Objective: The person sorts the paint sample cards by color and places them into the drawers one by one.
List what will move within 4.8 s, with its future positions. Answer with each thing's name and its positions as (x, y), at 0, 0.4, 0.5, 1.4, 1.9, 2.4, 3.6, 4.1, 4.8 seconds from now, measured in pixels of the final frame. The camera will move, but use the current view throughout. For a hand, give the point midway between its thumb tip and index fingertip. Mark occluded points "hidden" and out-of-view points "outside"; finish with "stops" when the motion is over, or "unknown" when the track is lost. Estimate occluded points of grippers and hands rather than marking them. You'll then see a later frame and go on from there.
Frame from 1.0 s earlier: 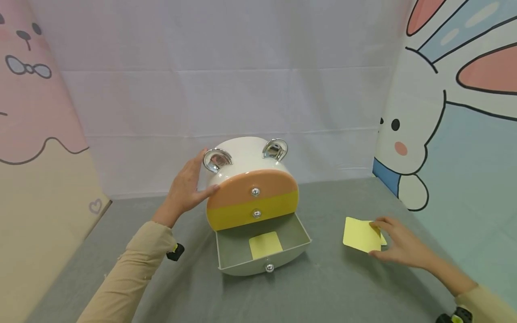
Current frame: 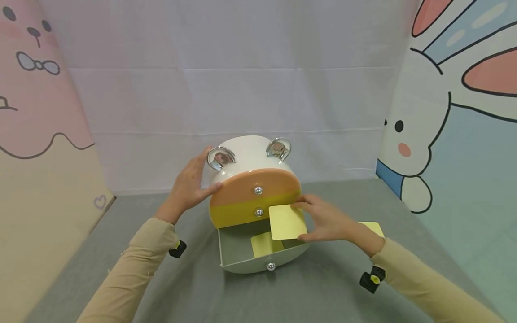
yellow paint sample card: (288, 222) (265, 244) stops
yellow paint sample card: (372, 230) (372, 230) (372, 230) (372, 230) (372, 230) (372, 230) (365, 216) (336, 211) (295, 220)
right hand: (293, 222) (281, 230) (280, 230) (297, 224) (337, 221) (367, 233) (367, 221) (338, 215) (298, 219)

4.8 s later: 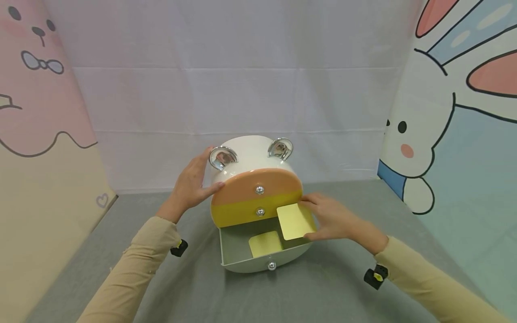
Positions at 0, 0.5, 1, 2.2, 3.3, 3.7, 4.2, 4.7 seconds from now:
yellow paint sample card: (296, 221) (278, 235) (265, 237) (265, 237) (265, 237) hidden hidden hidden
gray-green drawer with silver knob: (266, 249) (266, 249) (266, 249) (266, 248) (262, 237) (260, 232) (259, 229) hidden
right hand: (299, 220) (283, 229) (283, 232) (273, 267) (265, 248) (263, 241) (261, 233) unknown

